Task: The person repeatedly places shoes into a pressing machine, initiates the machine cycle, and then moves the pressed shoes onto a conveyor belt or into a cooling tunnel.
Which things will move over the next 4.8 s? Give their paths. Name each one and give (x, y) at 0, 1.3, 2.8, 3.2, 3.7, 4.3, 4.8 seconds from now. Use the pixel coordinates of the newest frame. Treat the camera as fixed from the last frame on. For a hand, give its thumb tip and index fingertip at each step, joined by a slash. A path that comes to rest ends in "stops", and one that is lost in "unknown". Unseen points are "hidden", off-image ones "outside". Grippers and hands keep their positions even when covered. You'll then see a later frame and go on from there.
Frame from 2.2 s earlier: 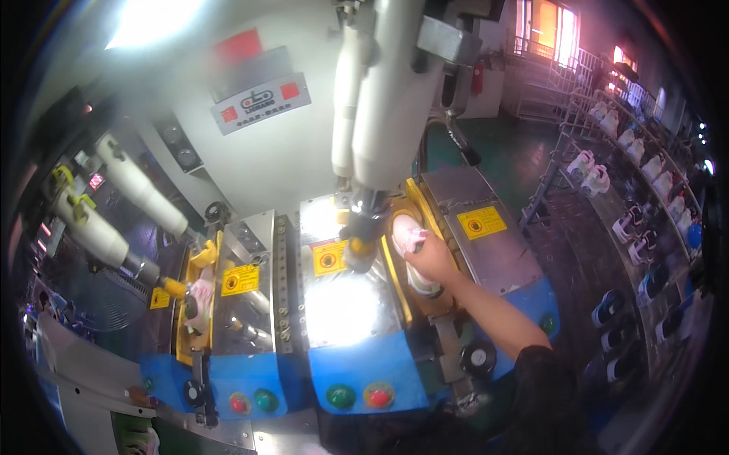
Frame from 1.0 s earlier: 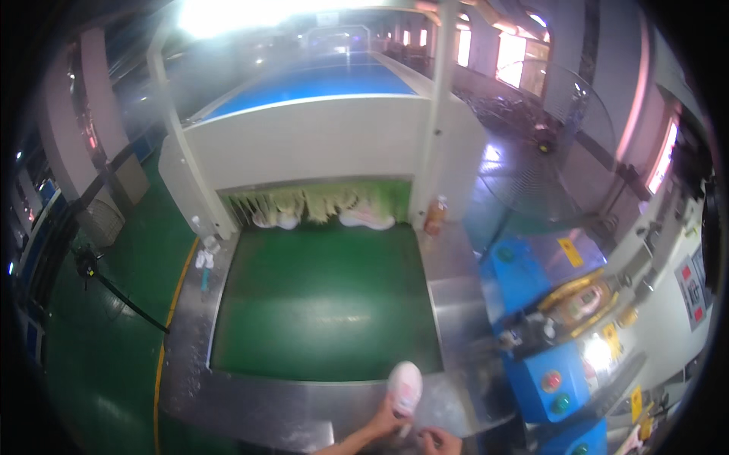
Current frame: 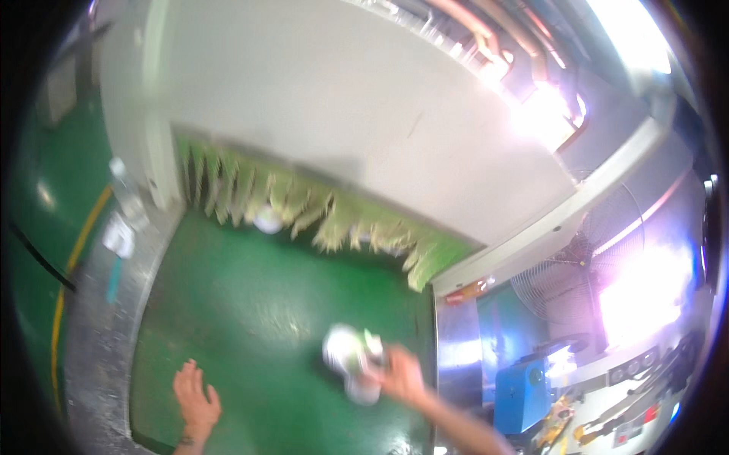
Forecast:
pink and white sneaker: hidden (499, 375) (409, 416) outside outside outside hidden
pink and white sneaker: (394, 450) (394, 450) (394, 450) (394, 450) (394, 450) outside hidden
pink and white sneaker: (354, 362) (557, 440) (576, 403) stops
left hand: (210, 391)/(198, 372) (513, 385)/(518, 367) (402, 447)/(394, 424) outside outside outside unknown
right hand: (368, 373)/(384, 354) outside outside outside outside outside unknown

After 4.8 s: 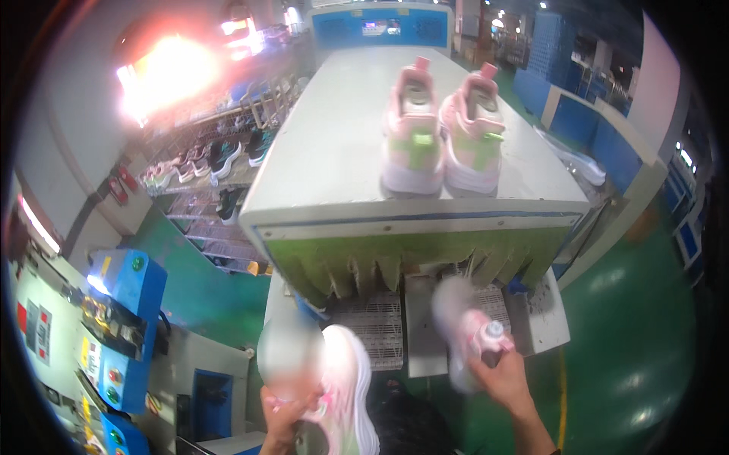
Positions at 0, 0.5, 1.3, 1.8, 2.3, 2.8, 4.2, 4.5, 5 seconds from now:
pink and white sneaker: (84, 359) (84, 359) (84, 359) (84, 359) (84, 359) (84, 359) hidden hidden outside
pink and white sneaker: (339, 392) (323, 343) hidden hidden hidden hidden hidden hidden hidden
pink and white sneaker: (467, 336) (439, 321) hidden hidden hidden hidden hidden hidden hidden
pink and white sneaker: hidden hidden hidden hidden outside (162, 430) (111, 354) (103, 361) (83, 367)
left hand: (301, 397)/(298, 397) (311, 396)/(307, 384) outside outside unknown
right hand: (463, 357)/(475, 330) (337, 410)/(332, 396) unknown

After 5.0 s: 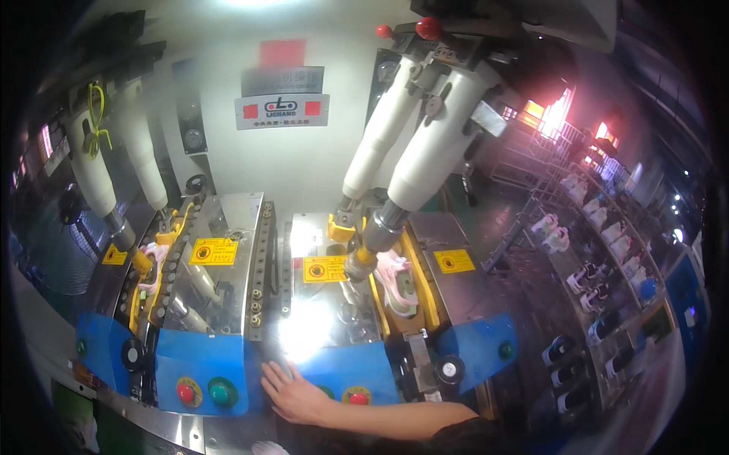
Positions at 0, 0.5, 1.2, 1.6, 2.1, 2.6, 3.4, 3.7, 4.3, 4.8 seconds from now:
pink and white sneaker: (269, 448) outside outside stops
pink and white sneaker: (151, 266) (151, 266) (151, 266) (151, 266) (151, 266) (151, 266) (122, 290) (94, 383) (142, 444) outside
pink and white sneaker: (91, 406) (91, 406) (91, 406) (87, 374) outside (226, 449) (237, 370) (221, 292) (172, 296) (172, 296)
left hand: outside outside outside outside outside outside (129, 306)/(134, 295) (128, 416)/(137, 409) outside outside
right hand: (276, 400)/(266, 378) outside outside (84, 402)/(74, 395) outside outside (226, 393)/(246, 380) (206, 283)/(224, 274) (177, 343)/(177, 309) outside

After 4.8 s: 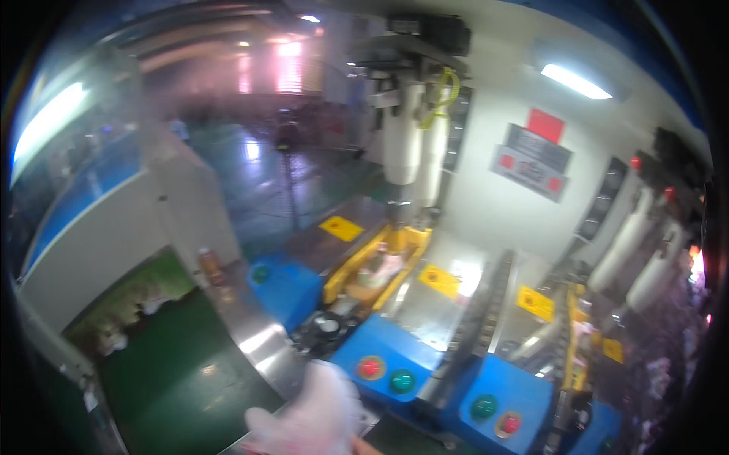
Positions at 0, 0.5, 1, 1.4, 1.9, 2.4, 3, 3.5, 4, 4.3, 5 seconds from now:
pink and white sneaker: (262, 425) (262, 425) outside hidden hidden hidden hidden hidden hidden hidden hidden
pink and white sneaker: (319, 415) outside outside hidden hidden hidden hidden hidden hidden hidden hidden
pink and white sneaker: (580, 339) (580, 339) (580, 339) (580, 339) (580, 339) (580, 339) (580, 339) (580, 339) (580, 339) (580, 339) (551, 343)
pink and white sneaker: (114, 341) (114, 341) (114, 341) (114, 341) (114, 341) (114, 341) (114, 341) (133, 423) (177, 420) outside (615, 422)
left hand: outside/(270, 444) outside (222, 452)/outside unknown
right hand: outside/(341, 428) outside outside unknown

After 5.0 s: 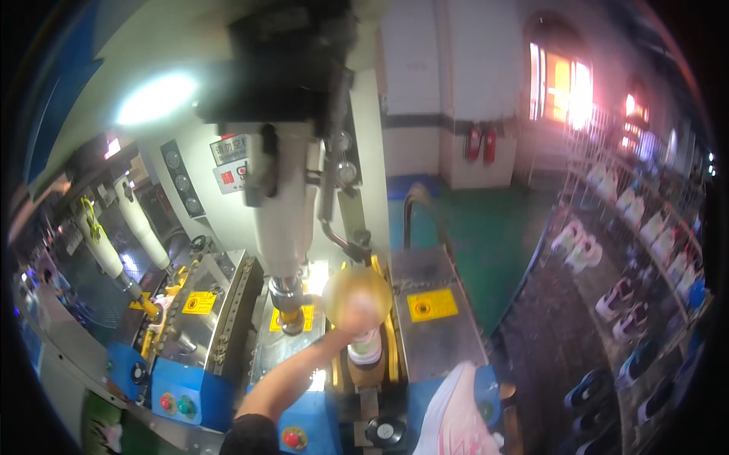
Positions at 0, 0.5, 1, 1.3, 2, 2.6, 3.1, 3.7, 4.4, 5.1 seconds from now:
pink and white sneaker: (362, 330) outside outside outside outside outside stops
pink and white sneaker: (161, 309) (161, 309) (161, 309) (161, 309) (161, 309) (161, 309) (161, 309) (161, 309) (161, 309) (114, 350)
pink and white sneaker: (458, 419) (388, 330) (371, 326) (362, 323) stops
pink and white sneaker: (111, 436) (111, 436) (111, 436) (111, 436) (111, 436) (111, 436) (132, 430) hidden (210, 442) (181, 368)
left hand: (378, 316)/(363, 302) outside outside outside outside outside unknown
right hand: outside/(474, 447) (392, 316)/(395, 316) (373, 329)/(392, 315) (344, 367)/(357, 344) outside outside (126, 423)/(112, 413) outside outside (203, 365)/(218, 364)

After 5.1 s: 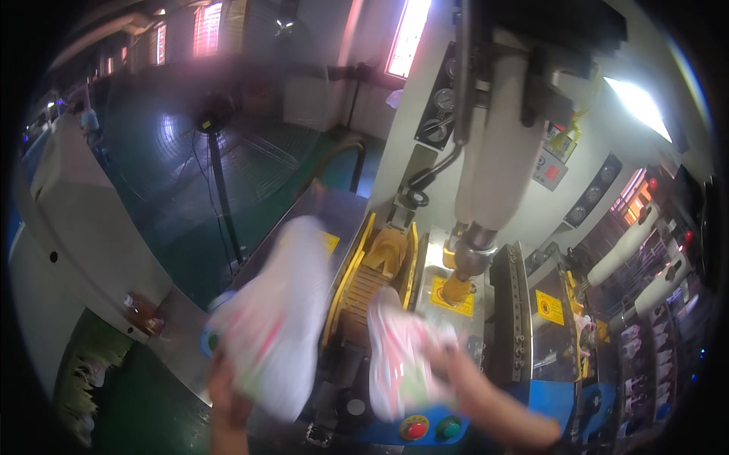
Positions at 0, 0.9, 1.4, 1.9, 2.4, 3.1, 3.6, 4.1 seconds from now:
pink and white sneaker: (273, 321) outside outside hidden outside hidden hidden hidden
pink and white sneaker: (408, 358) (385, 306) (385, 306) hidden hidden hidden hidden hidden
left hand: (239, 360)/(247, 332) outside outside unknown
right hand: (427, 352)/(423, 345) (408, 407)/(422, 367) outside outside outside unknown

